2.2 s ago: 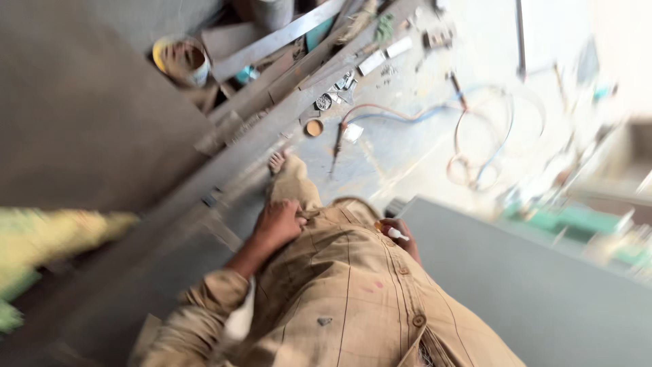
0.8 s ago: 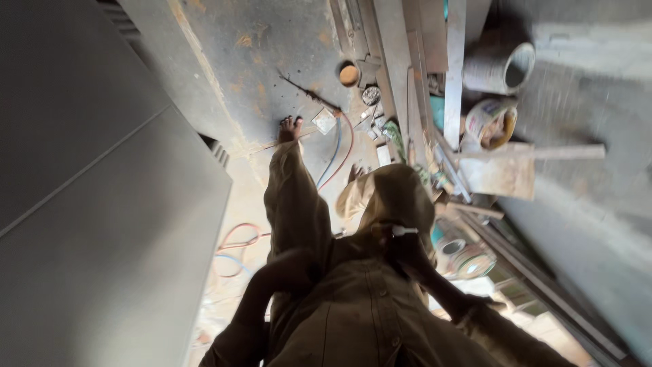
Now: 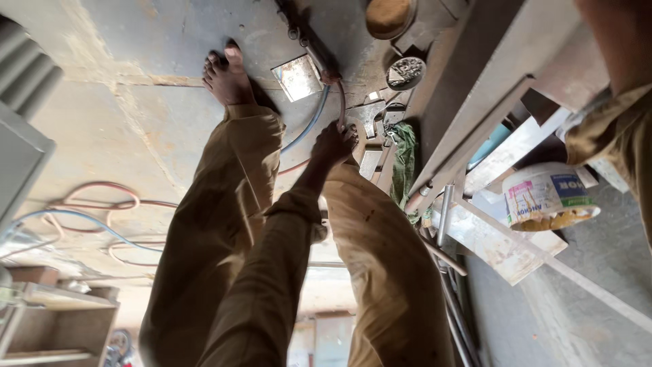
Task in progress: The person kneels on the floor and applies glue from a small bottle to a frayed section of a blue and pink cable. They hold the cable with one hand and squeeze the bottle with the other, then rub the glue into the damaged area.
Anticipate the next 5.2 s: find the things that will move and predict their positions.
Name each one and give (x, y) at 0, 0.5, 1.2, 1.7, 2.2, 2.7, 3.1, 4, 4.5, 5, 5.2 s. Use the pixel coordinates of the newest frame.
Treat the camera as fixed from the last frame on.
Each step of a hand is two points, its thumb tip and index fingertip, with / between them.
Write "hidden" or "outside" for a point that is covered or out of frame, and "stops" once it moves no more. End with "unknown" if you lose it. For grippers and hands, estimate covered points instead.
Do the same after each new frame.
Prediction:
gas torch with blue and pink hoses: (322, 63) (302, 38) outside outside outside hidden hidden outside outside outside outside
left hand: (352, 139)/(337, 128) (328, 76)/(325, 66) (313, 26)/(312, 15) outside outside outside outside (266, 90)/(271, 59) (316, 140)/(319, 120) (238, 51)/outside outside

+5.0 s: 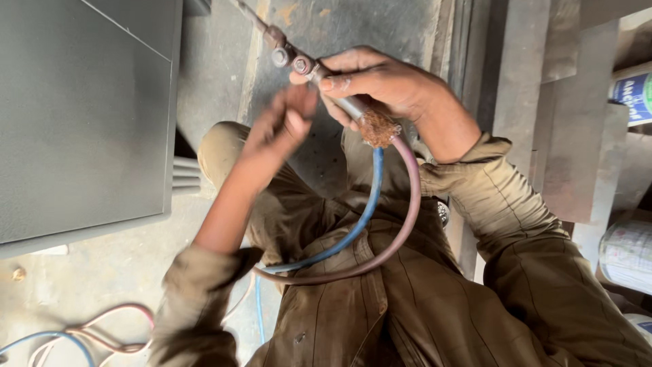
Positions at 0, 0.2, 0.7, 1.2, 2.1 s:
gas torch with blue and pink hoses: (351, 104) (343, 112) (336, 119) (348, 110) (334, 114)
small round tin of brown powder: hidden hidden (427, 157) (436, 104) hidden
left hand: (309, 124)/(311, 93) (311, 88)/(322, 63) (320, 96)/(323, 89) (331, 85)/(333, 80) (320, 93)/(323, 93)
right hand: (325, 89)/(301, 88) (337, 94)/(337, 106) (433, 160)/(439, 155) (450, 110)/(450, 106) (352, 130)/(349, 123)

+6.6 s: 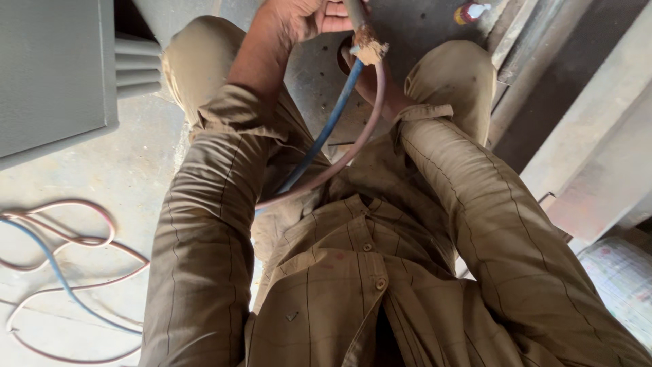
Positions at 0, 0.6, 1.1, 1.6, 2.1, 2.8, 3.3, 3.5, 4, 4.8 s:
gas torch with blue and pink hoses: hidden (368, 19) (354, 17) (351, 15) (356, 15) (360, 25) (382, 24) (385, 14) (354, 23) (404, 51)
right hand: (355, 69)/(354, 67) (399, 33)/(396, 24) (398, 39)/(387, 25) (394, 69)/(392, 18) (378, 89)/(392, 27) (395, 76)/(401, 24) (442, 66)/(399, 34) (482, 35)/(459, 20) (459, 31)/outside (446, 35)/(456, 9)

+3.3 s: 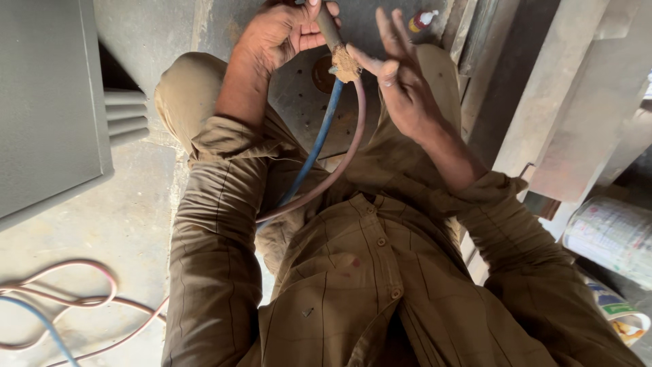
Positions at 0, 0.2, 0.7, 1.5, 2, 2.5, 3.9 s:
small glue bottle with white nozzle: (421, 21) (421, 21) (414, 28) (407, 34) (415, 42) (442, 38) (479, 35)
gas torch with blue and pink hoses: (333, 39) (337, 33) (316, 49) (358, 59) stops
left hand: outside/(326, 3) (318, 2)/(324, 2) (300, 34)/(304, 42) (322, 5)/outside (393, 23)/(386, 18) (413, 26)/(410, 21) (446, 19)/(434, 28)
right hand: (396, 69)/(355, 51) (426, 39)/(404, 31) (412, 44)/(423, 14) (398, 46)/(401, 24) (393, 52)/(401, 32) (419, 40)/(429, 26) (469, 34)/(479, 24)

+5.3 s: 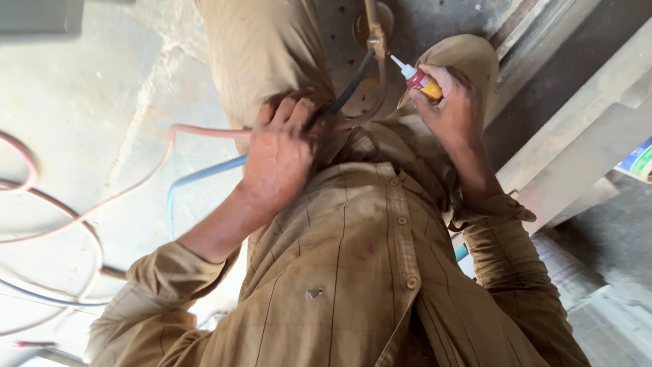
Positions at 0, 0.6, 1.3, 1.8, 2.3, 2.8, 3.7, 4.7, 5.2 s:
small glue bottle with white nozzle: (422, 83) (427, 72) (429, 66) (428, 65) (428, 63) (427, 60) (427, 56) (430, 60) (428, 62)
gas torch with blue and pink hoses: (374, 26) (367, 34) (365, 39) (364, 39) (364, 38) (364, 40) (366, 42) (372, 41) (372, 41)
left hand: (316, 139)/(325, 118) (321, 126)/(320, 109) (319, 126)/(319, 110) (319, 126)/(319, 109) (322, 125)/(319, 108) (324, 125)/(321, 108) (325, 124)/(321, 109) stops
right hand: (413, 92)/(423, 66) (419, 80)/(426, 57) (426, 79)/(430, 54) (426, 77)/(430, 52) (426, 75)/(429, 50) stops

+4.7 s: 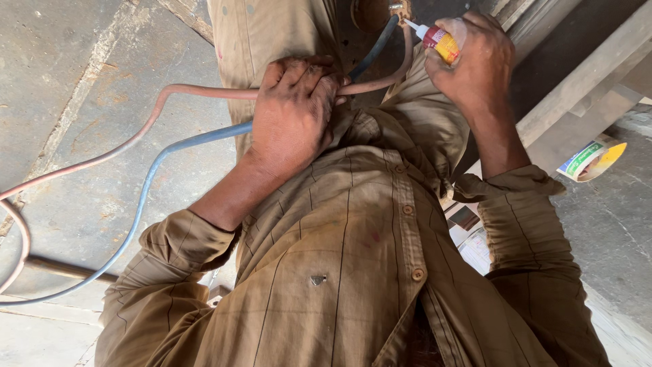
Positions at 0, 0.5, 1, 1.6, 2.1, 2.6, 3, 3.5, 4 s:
small glue bottle with white nozzle: (439, 42) (439, 43) (448, 36) (447, 30) (445, 30) (445, 34) (446, 34) (444, 34) (447, 39)
gas torch with blue and pink hoses: (400, 7) (401, 7) (416, 10) (423, 9) (422, 10) (422, 14) stops
left hand: (335, 96)/(333, 78) (336, 95)/(335, 75) (341, 91)/(338, 75) (342, 93)/(346, 71) stops
right hand: (436, 53)/(445, 29) (436, 53)/(445, 28) (445, 50)/(457, 25) (446, 47)/(473, 24) (446, 46)/(470, 24) (446, 52)/(469, 27) (447, 52)/(471, 27) (444, 53)/(468, 30) (446, 54)/(473, 32)

